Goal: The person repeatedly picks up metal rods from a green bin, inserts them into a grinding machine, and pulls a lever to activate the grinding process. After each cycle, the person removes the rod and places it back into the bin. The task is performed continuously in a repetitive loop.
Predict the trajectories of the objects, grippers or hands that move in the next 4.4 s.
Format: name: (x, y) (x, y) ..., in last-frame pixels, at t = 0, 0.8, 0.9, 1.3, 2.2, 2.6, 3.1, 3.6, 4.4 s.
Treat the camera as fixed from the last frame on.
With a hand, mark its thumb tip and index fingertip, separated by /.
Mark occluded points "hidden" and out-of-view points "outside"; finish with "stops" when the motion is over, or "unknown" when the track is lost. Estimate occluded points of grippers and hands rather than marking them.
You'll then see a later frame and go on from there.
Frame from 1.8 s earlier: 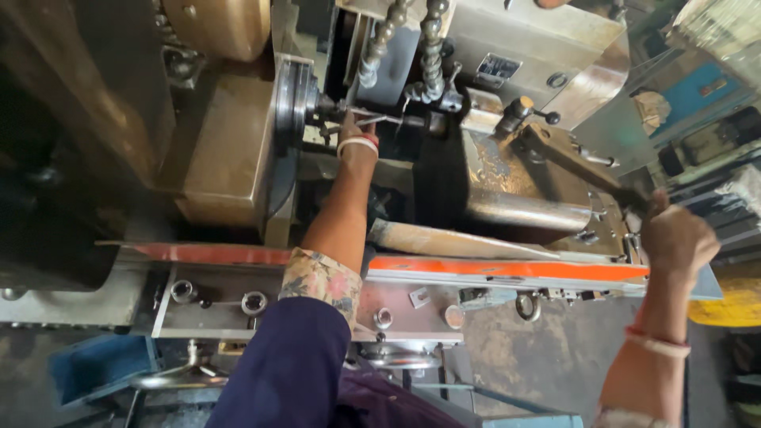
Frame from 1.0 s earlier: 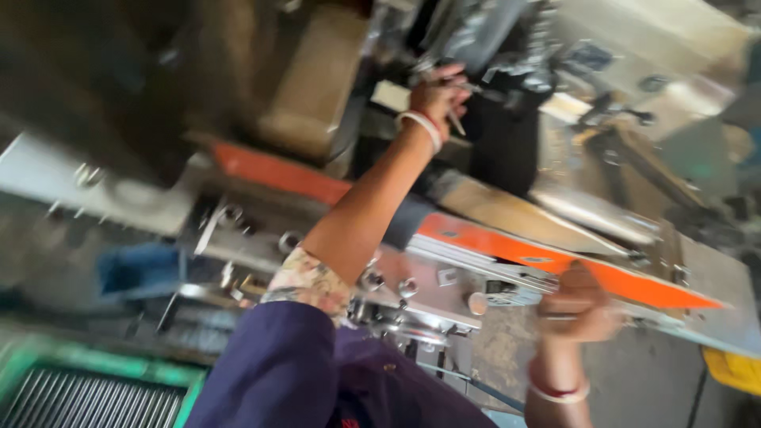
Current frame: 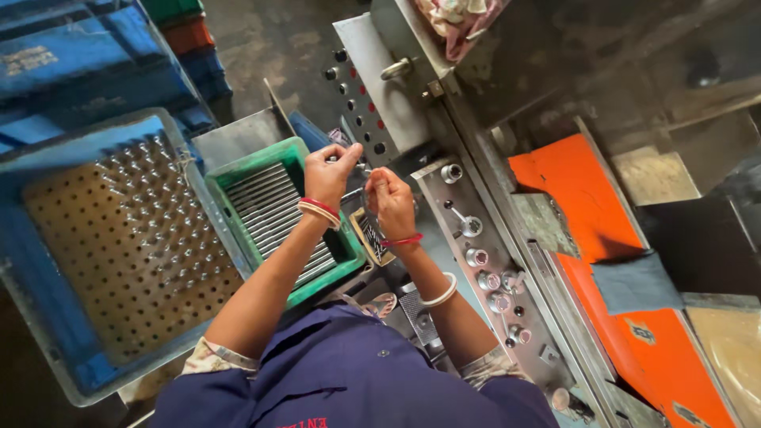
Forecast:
steel rod: hidden hidden hidden hidden (276, 274) (294, 257) (324, 260) (352, 272) (330, 285)
small dark drive clamp: (334, 158) (249, 180) (215, 184) (135, 218) (203, 273) (264, 231) (316, 231) (333, 246) (321, 256)
left hand: (357, 144)/(351, 163) (272, 176)/(269, 192) (239, 166)/(242, 187) (158, 201)/(166, 213) (219, 273)/(203, 278) (264, 207)/(269, 219) (321, 214)/(330, 224) (359, 244)/(344, 254) (347, 259)/(333, 273)
right hand: (379, 171)/(371, 190) (288, 202)/(301, 207) (279, 202)/(284, 208) (279, 247)/(280, 238) (262, 286)/(259, 268) (318, 285)/(323, 283) (323, 295)/(340, 290) (361, 292)/(366, 285) (326, 307)/(342, 324)

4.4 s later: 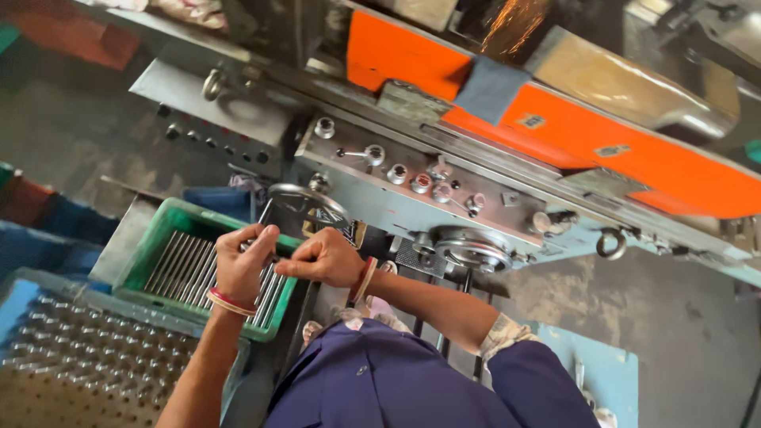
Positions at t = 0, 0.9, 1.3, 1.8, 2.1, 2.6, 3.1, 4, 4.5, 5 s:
long dark machine lever: hidden (748, 66) (735, 75) stops
steel rod: (274, 257) (457, 26) (512, 51) (497, 75) (493, 77) (490, 80) (488, 79) (533, 43) stops
small dark drive clamp: (250, 244) outside hidden hidden hidden hidden hidden hidden hidden hidden
left hand: (272, 229)/(273, 249) outside outside (526, 36)/(524, 34) (524, 39)/(522, 39) (524, 36)/(520, 38) (521, 32)/(517, 31) outside outside outside
right hand: (277, 270)/(308, 276) outside outside outside outside outside outside outside outside outside

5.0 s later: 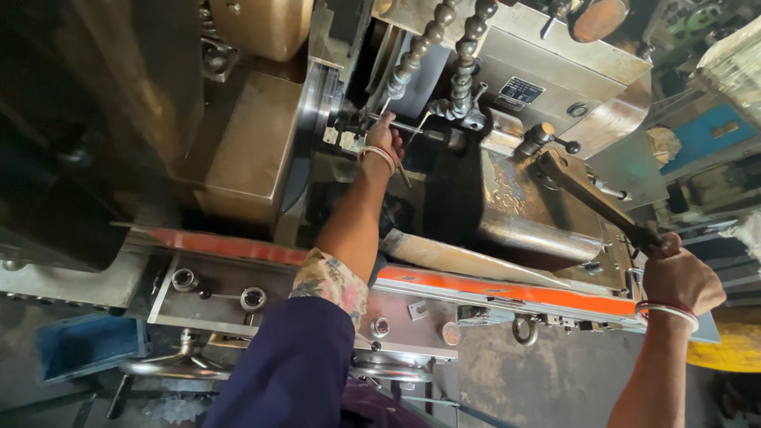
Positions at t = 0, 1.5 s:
steel rod: (398, 125) (404, 163)
steel rod: (402, 172) (365, 131)
left hand: (392, 107)/(393, 124) (378, 122)/(384, 129)

